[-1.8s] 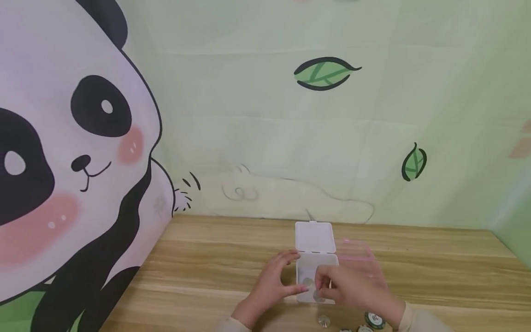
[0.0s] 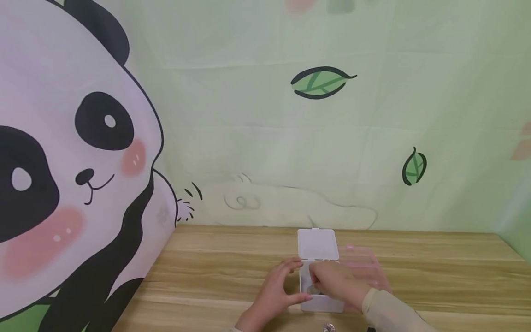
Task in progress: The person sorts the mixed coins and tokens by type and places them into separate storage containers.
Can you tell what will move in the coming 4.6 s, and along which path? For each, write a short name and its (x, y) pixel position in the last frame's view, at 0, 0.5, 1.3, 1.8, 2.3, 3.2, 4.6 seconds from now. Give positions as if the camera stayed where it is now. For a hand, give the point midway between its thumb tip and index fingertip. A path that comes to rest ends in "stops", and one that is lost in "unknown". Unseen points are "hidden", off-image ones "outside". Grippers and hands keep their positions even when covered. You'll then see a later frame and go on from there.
right hand: (309, 274) (309, 274) (309, 273) (313, 272) (317, 282) (320, 304) (321, 319)

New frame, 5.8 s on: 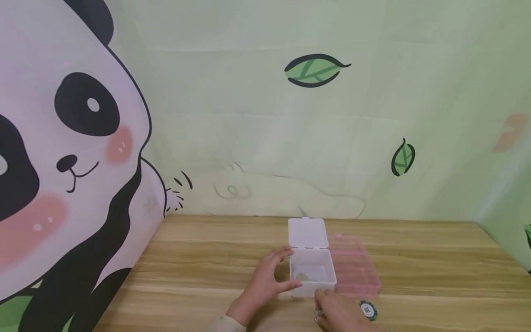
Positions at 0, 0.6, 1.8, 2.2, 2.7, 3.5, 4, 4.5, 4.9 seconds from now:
shiny silver coin: (318, 316) hidden (312, 274) (307, 269) hidden hidden hidden hidden (308, 275)
right hand: (311, 304) (308, 299) (308, 263) (304, 258) (302, 259) (302, 260) (302, 260) (303, 264) (310, 267)

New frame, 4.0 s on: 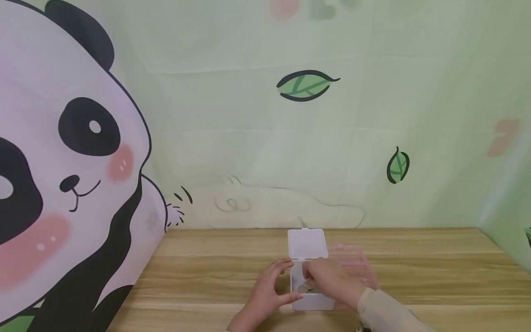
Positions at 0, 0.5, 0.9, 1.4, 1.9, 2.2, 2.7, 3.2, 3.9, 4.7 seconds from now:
left hand: (293, 269) (293, 269) (293, 268) (312, 275) (334, 302) (335, 310) (337, 316) (336, 323) (335, 323) (332, 319)
right hand: (301, 271) (303, 274) (309, 277) (326, 275) (342, 273) (347, 272) (354, 271) (359, 269) stops

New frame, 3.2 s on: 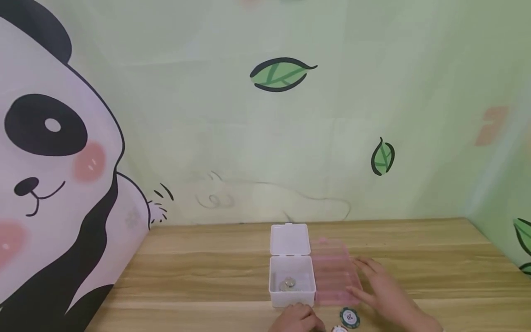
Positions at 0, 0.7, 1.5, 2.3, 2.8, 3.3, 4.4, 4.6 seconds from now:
white 500 poker chip: hidden outside outside (324, 324) (324, 297) (330, 277) (325, 284) (325, 285)
left hand: (315, 320) (314, 321) (311, 316) (319, 310) (315, 286) (321, 269) stops

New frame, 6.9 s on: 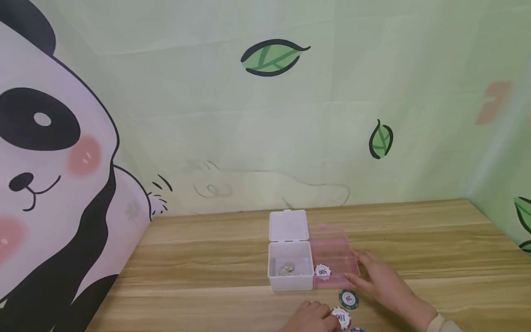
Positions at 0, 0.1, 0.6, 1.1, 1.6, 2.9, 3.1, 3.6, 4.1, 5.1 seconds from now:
red poker chip: hidden hidden hidden hidden hidden (327, 311) (328, 301) (327, 276) (332, 261) (336, 268)
left hand: (331, 322) (330, 323) (330, 323) (328, 322) (326, 322) (320, 299) (320, 291) (318, 268) (323, 255) (331, 251)

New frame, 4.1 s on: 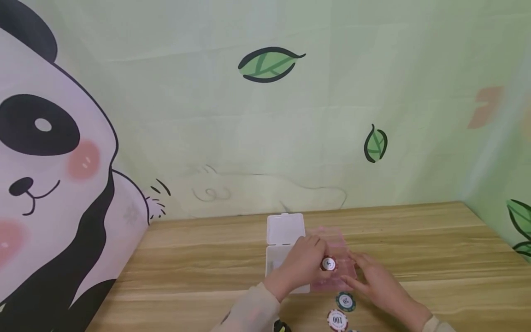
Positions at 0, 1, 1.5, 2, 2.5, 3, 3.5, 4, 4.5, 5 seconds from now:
left hand: (320, 257) (328, 253) (323, 252) (325, 256) (324, 274) (328, 302) (333, 310) (341, 315) (346, 323) (345, 322)

